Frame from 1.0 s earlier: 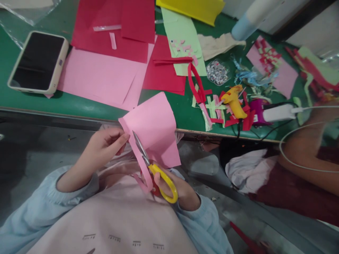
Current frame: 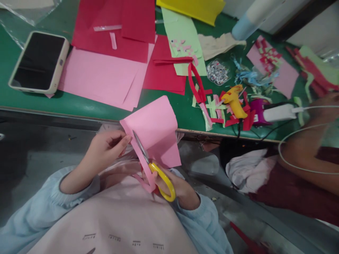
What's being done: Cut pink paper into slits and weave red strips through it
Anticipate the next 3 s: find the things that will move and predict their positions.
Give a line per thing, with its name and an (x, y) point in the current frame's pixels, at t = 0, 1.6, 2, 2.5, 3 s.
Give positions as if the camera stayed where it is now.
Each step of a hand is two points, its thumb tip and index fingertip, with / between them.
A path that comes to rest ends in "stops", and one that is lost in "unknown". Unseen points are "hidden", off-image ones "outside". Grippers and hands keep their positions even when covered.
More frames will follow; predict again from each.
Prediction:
right hand: (149, 175)/(142, 172) (149, 173)/(141, 170) (146, 176)/(144, 169) (155, 171)/(142, 180) (153, 164)/(144, 174)

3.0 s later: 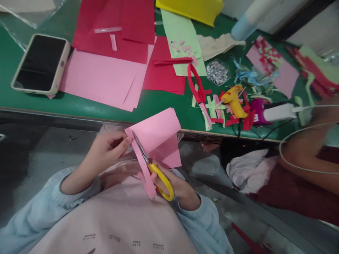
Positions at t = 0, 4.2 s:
scissors with yellow and red handles: (150, 167) (149, 159)
long pink paper sheet: (159, 135) (160, 128)
left hand: (132, 139)/(123, 154) (128, 131)/(123, 143)
right hand: (153, 164)/(144, 174) (149, 169)/(141, 167)

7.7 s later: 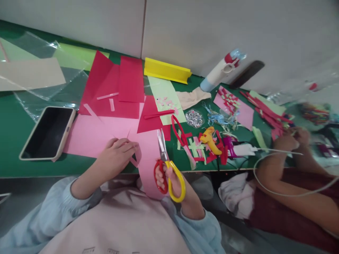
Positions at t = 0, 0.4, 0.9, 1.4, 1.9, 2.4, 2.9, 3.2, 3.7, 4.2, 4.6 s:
scissors with yellow and red handles: (166, 163) (181, 187) (188, 171) (187, 147) (187, 158) stops
long pink paper sheet: (149, 159) (156, 167) (158, 176) (162, 176) (172, 216) (145, 158) (160, 133) (155, 134) (152, 134) stops
narrow pink paper strip: (109, 129) (109, 129) (109, 129) (109, 129) (109, 129) (109, 129) (109, 129) (109, 129) (117, 139) (124, 142) (130, 162)
left hand: (130, 153)/(138, 149) (131, 156)/(141, 150) (134, 168)/(146, 158) (144, 176)/(154, 173) (149, 175)/(154, 169) unknown
right hand: (170, 167)/(158, 164) (172, 193)/(178, 176) (187, 179)/(193, 167) (187, 153)/(193, 145) (217, 184)/(187, 159) (182, 161)/(174, 151) (182, 141)/(181, 140) (181, 145)/(185, 138) (148, 159)/(145, 160) (132, 167)/(122, 167) (134, 158)/(125, 157)

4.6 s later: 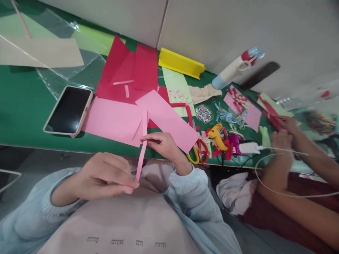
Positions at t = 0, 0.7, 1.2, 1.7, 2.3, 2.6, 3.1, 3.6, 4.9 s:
narrow pink paper strip: (144, 145) (139, 173) (138, 171) (141, 162) (136, 158) (135, 158) (136, 158) (145, 143) (156, 137)
left hand: (131, 187)/(143, 189) (135, 137)/(134, 136) (135, 137)/(133, 136) (140, 142)/(137, 142) (141, 145)/(128, 138) (142, 145)/(130, 137) (141, 144)/(129, 139) (149, 146)/(145, 148) (151, 149)/(147, 154)
right hand: (146, 142)/(139, 140) (143, 161)/(141, 163) (143, 158)/(140, 159) (139, 144)/(136, 134) (138, 141)/(139, 141) (138, 140)/(141, 142) (142, 141)/(139, 140) (156, 123)/(156, 127) (173, 121)/(173, 124)

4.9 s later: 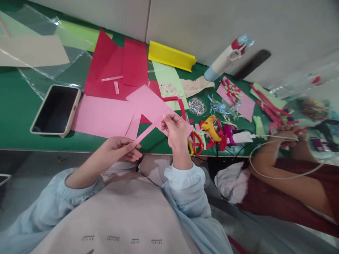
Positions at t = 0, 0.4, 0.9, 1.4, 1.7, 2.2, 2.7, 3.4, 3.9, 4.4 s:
long pink paper sheet: (156, 109) (156, 109) (156, 109) (156, 109) (156, 109) (156, 109) (161, 118) (135, 108) (133, 128) (133, 128)
narrow pink paper strip: (146, 132) (146, 132) (143, 128) (147, 122) (166, 94) (167, 92) stops
left hand: (141, 143)/(139, 149) (141, 143)/(138, 149) (130, 135)/(123, 145) (131, 119)/(121, 129) (139, 113)/(138, 114) (150, 132)/(155, 124) (148, 132)/(153, 125) (105, 109)/(107, 106) (113, 147)/(115, 145) (102, 161)/(104, 158)
right hand: (163, 114)/(164, 118) (164, 114)/(165, 118) (162, 119)/(163, 123) (170, 123)/(171, 124) (177, 98)/(179, 102) (180, 111)/(179, 110) (172, 115)/(170, 118) (163, 104)/(157, 109) (152, 144)/(149, 142) (140, 159)/(136, 157)

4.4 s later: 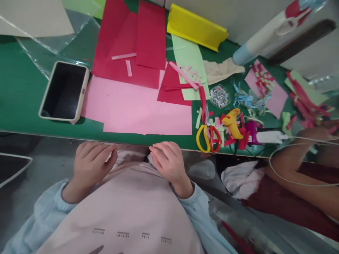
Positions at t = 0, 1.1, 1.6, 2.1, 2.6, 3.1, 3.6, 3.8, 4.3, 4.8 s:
long pink paper sheet: (147, 118) (147, 117) (147, 123) (150, 128) (151, 128) (150, 127) (150, 126) (149, 126) (149, 126) (145, 129)
left hand: (113, 151)/(116, 149) (140, 144)/(153, 135) (157, 154)/(160, 151) (165, 152)/(168, 150) (166, 151)/(167, 153) (158, 156)/(159, 156) (163, 152)/(161, 151) (158, 158)/(160, 158) (165, 151)/(165, 149) (150, 158)/(150, 159)
right hand: (154, 152)/(150, 150) (179, 141)/(173, 134) (175, 150)/(174, 143) (180, 152)/(174, 149) stops

